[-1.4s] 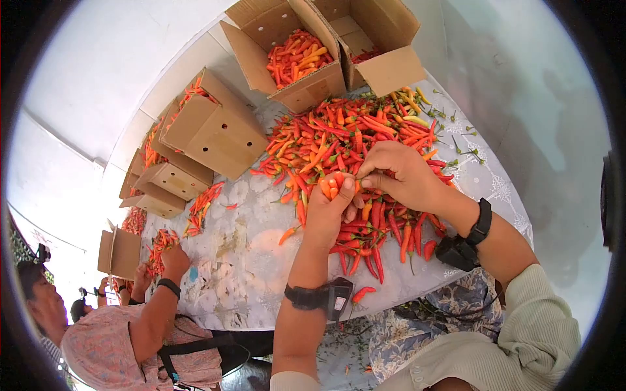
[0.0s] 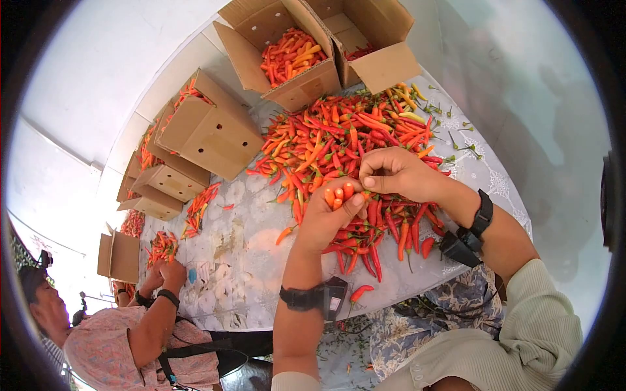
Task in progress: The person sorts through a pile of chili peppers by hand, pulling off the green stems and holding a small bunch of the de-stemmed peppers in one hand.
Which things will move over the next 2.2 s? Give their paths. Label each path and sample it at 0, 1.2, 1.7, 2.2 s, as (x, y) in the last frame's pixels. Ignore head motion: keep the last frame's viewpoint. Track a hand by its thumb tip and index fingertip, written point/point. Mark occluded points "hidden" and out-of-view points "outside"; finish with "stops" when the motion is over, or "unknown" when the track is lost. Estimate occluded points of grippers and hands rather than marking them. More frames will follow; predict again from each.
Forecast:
bunch of orange chili peppers: (339, 195) (336, 188) (331, 188) (303, 183)
left hand: (362, 195)/(362, 194) (357, 185)/(354, 176) (353, 185)/(352, 179) (321, 172)/(321, 172)
right hand: (363, 186)/(369, 187) (360, 169)/(363, 171) (385, 124)/(387, 128) (375, 198)/(377, 177)

